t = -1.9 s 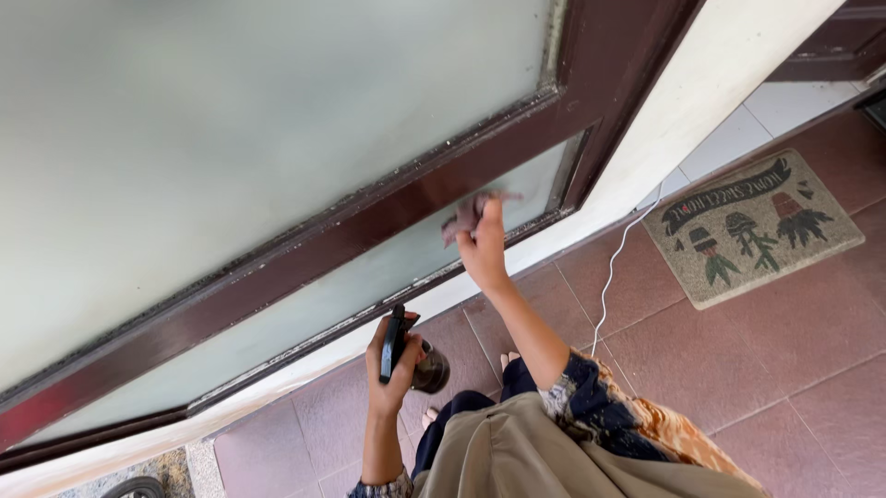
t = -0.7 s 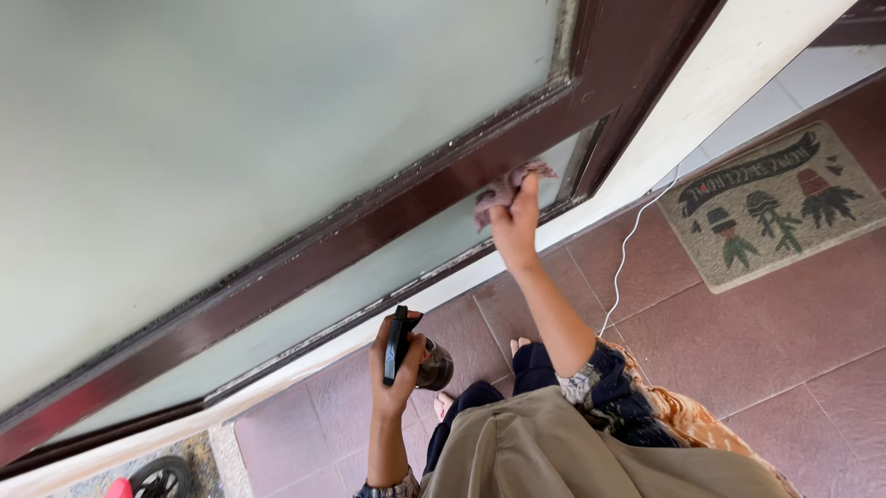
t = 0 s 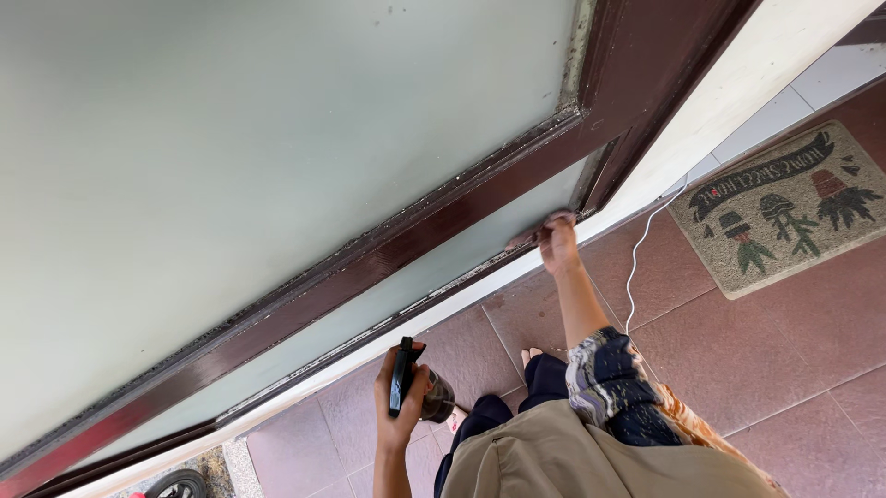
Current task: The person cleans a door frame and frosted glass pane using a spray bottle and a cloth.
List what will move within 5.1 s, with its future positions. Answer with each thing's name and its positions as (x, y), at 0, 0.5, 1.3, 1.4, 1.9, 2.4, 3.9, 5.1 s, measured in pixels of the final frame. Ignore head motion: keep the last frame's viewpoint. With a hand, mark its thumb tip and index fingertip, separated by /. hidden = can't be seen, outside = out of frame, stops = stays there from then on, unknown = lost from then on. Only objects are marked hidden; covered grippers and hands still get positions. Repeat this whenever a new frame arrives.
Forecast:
spray bottle with black trigger: (421, 386) (417, 373) (335, 394) (332, 398) (319, 417) (326, 416) (198, 468) (196, 466)
mauve cleaning cloth: (543, 230) (503, 228) (470, 238) (488, 234) (404, 290) (485, 249) (351, 298) (380, 298)
left hand: (422, 367)/(421, 346) (420, 355)/(419, 334) (336, 376)/(334, 352) (334, 376)/(333, 354) (320, 395)/(322, 370) (329, 392)/(330, 368) (200, 446)/(201, 422) (193, 445)/(194, 422)
right hand: (544, 221)/(549, 212) (490, 236)/(501, 217) (466, 240)/(473, 223) (482, 241)/(485, 217) (399, 286)/(408, 274) (478, 244)/(486, 227) (343, 308)/(338, 295) (373, 299)/(387, 279)

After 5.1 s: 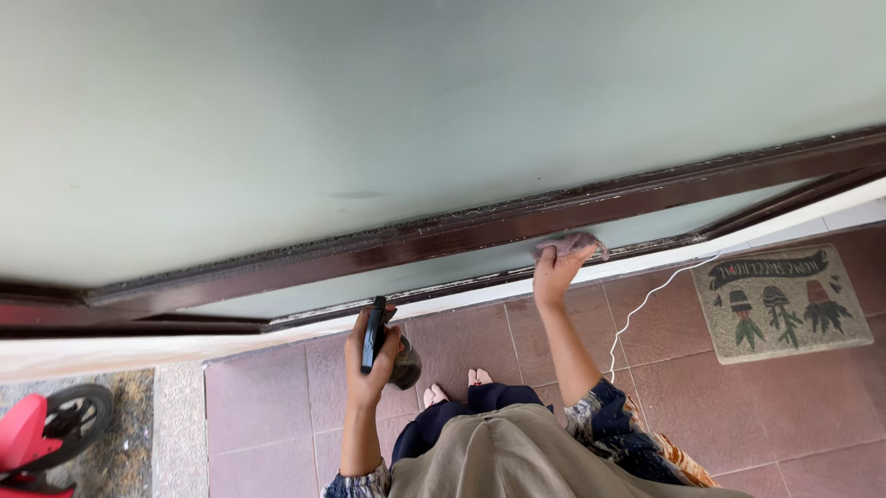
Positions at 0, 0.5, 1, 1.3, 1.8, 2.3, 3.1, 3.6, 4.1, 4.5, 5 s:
spray bottle with black trigger: (390, 350) (379, 349) (333, 350) (327, 360) (307, 373) (239, 392) (177, 421) (167, 440) (169, 437) (154, 447) (143, 465)
mauve cleaning cloth: (569, 246) (450, 263) (529, 237) (405, 263) (475, 246) (413, 257) (390, 255) (260, 296) (367, 278) (223, 302) (279, 307)
left hand: (392, 329)/(392, 309) (385, 326)/(384, 303) (343, 327)/(345, 307) (334, 337)/(343, 320) (314, 347)/(321, 330) (245, 369)/(245, 343) (184, 397)/(187, 372) (177, 414)/(177, 388) (178, 412)/(180, 387) (162, 421)/(162, 393) (151, 440)/(150, 414)
right hand: (557, 247)/(588, 230) (437, 275)/(451, 253) (517, 235)/(519, 227) (391, 274)/(404, 252) (465, 243)/(479, 234) (404, 255)/(409, 247) (378, 258)/(397, 243) (255, 307)/(264, 290) (360, 278)/(388, 259) (215, 314)/(214, 295) (274, 322)/(269, 308)

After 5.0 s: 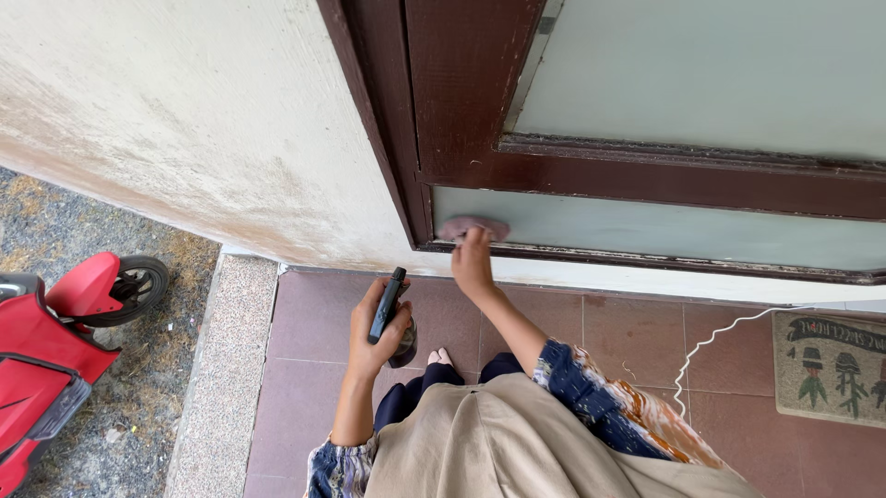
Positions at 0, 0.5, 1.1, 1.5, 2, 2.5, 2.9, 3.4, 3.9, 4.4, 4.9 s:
spray bottle with black trigger: (395, 326) (401, 330) (380, 344) (377, 351) (403, 333) (431, 328) (480, 322) (543, 317) (591, 312) (629, 313) (645, 309)
mauve cleaning cloth: (472, 228) (524, 224) (463, 227) (469, 240) (506, 234) (489, 232) (574, 246) (566, 231) (597, 243) (709, 243) (715, 232)
left hand: (405, 306)/(405, 283) (410, 310)/(410, 289) (388, 324)/(387, 302) (386, 333)/(383, 310) (413, 314)/(413, 291) (443, 312)/(445, 288) (493, 306)/(494, 283) (556, 302)/(558, 278) (605, 299)/(610, 276) (642, 298)/(645, 278) (661, 294)/(660, 278)
right hand: (461, 241)/(464, 226) (514, 238)/(523, 219) (464, 238)/(467, 218) (459, 258)/(460, 241) (516, 243)/(510, 234) (491, 245)/(487, 234) (579, 252)/(574, 248) (581, 242)/(575, 234) (586, 250)/(583, 242) (709, 248)/(722, 234) (714, 238)/(745, 224)

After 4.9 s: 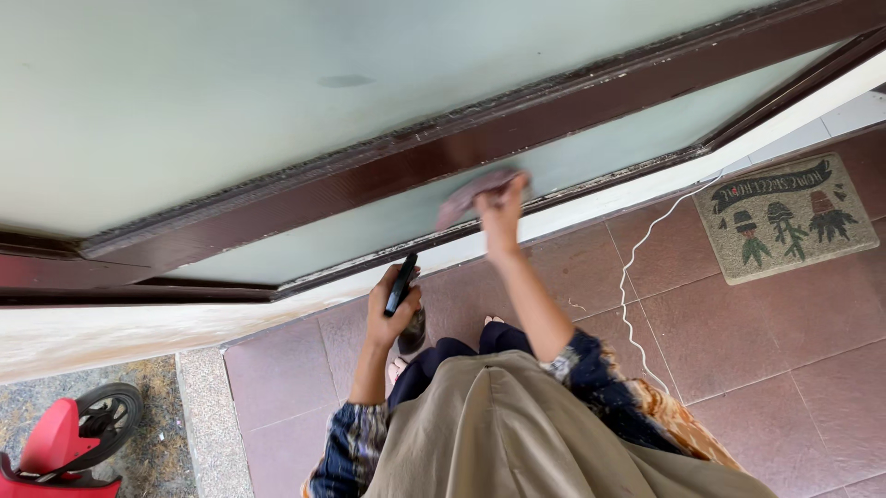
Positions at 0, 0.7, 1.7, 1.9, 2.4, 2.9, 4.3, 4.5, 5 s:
spray bottle with black trigger: (407, 310) (413, 308) (400, 310) (404, 314) (397, 321) (412, 323) (448, 320) stops
mauve cleaning cloth: (479, 195) (462, 219) (454, 212) (520, 200) (462, 229) (508, 221) (574, 194) (526, 218) (610, 177)
left hand: (415, 290)/(415, 272) (420, 287)/(419, 270) (405, 289)/(403, 270) (410, 291)/(408, 273) (401, 302)/(398, 282) (417, 303)/(414, 282) (453, 302)/(450, 283) stops
right hand: (480, 200)/(502, 176) (441, 221)/(442, 222) (454, 206)/(461, 197) (519, 191)/(529, 183) (469, 217)/(470, 211) (516, 200)/(511, 201) (583, 182)/(594, 172) (528, 208)/(537, 196) (604, 176)/(626, 157)

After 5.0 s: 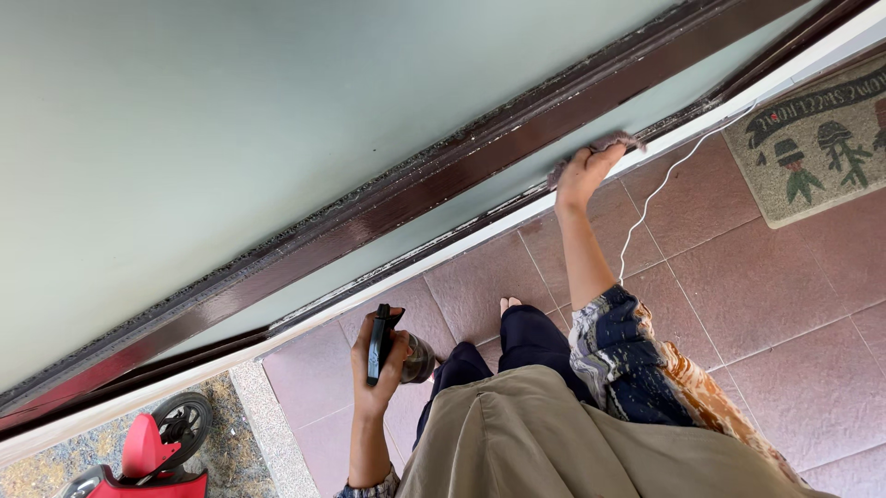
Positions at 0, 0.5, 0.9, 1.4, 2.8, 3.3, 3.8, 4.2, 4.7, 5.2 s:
spray bottle with black trigger: (399, 353) (394, 354) (377, 361) (348, 373) (256, 400) (254, 404) (258, 399) (266, 394) (268, 392) (258, 389)
mauve cleaning cloth: (594, 155) (478, 222) (555, 182) (447, 228) (352, 256) (409, 237) (409, 232) (370, 251) (467, 183) (325, 232)
left hand: (401, 334)/(398, 311) (396, 335)/(394, 312) (379, 343)/(378, 318) (351, 353)/(351, 327) (260, 379)/(261, 351) (257, 382)/(257, 356) (262, 377)/(261, 351) (271, 373)/(272, 346) (270, 373)/(275, 344) (260, 370)/(261, 339)
right hand: (587, 154)/(609, 130) (474, 221)/(486, 198) (547, 174)/(574, 160) (435, 239)/(438, 219) (350, 265)/(344, 252) (403, 236)/(415, 216) (408, 228)/(419, 206) (354, 260)/(362, 240) (439, 201)/(488, 156) (309, 244)/(308, 219)

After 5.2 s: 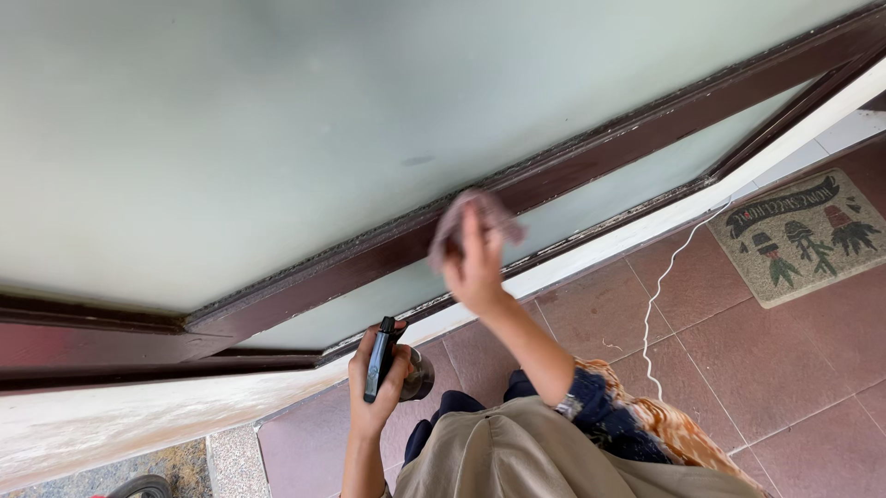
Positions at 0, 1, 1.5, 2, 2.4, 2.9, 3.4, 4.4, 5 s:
spray bottle with black trigger: (397, 368) (488, 347) (490, 342) (535, 325) (604, 288) (677, 238) (632, 295) (633, 297) (607, 324)
mauve cleaning cloth: (472, 225) (676, 157) (598, 187) (599, 188) (774, 94) (711, 143) (819, 87) (697, 142) (665, 173)
left hand: (401, 350)/(401, 322) (493, 331)/(490, 308) (495, 329)/(494, 307) (537, 306)/(532, 284) (608, 269)/(607, 246) (687, 215)/(687, 197) (633, 279)/(628, 252) (635, 278)/(631, 252) (610, 307)/(603, 279)
right hand: (445, 242)/(473, 208) (647, 178)/(703, 139) (554, 209)/(619, 161) (564, 217)/(616, 168) (728, 133)/(797, 75) (671, 165)/(733, 112) (772, 119)/(846, 72) (656, 174)/(717, 116) (634, 199)/(694, 148)

